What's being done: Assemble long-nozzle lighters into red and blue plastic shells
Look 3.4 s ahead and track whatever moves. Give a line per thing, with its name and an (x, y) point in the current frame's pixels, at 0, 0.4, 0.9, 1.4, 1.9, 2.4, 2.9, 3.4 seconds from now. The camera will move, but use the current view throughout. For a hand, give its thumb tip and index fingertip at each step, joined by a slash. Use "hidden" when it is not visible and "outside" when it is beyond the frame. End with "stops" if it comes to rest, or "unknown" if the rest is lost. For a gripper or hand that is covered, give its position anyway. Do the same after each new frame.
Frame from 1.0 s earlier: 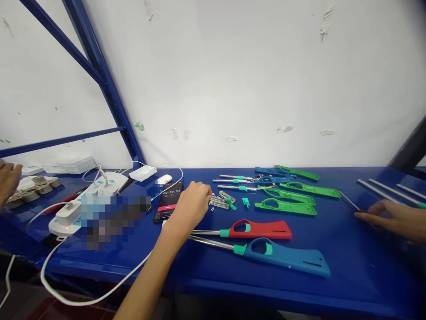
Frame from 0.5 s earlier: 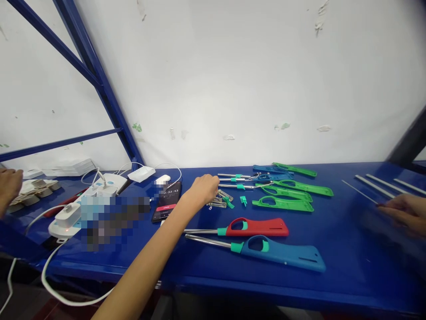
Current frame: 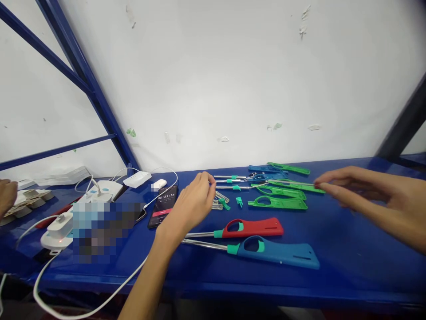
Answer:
red-handled screwdriver: (318, 186) (290, 195) (294, 199) (293, 208) (318, 216) (353, 225) (343, 224) (334, 222)
left hand: (212, 184)/(213, 187) (230, 211)/(234, 211) (236, 213)/(241, 214) (242, 215)/(243, 220) (278, 236)/(283, 240) (305, 246)/(312, 252) (303, 248)/(311, 254) (299, 257)/(302, 247)
right hand: (322, 189)/(319, 185) (295, 183)/(291, 197) (296, 184)/(295, 201) (290, 203)/(291, 208) (319, 202)/(306, 200) (354, 216)/(336, 209) (339, 212)/(322, 203) (339, 212)/(312, 208)

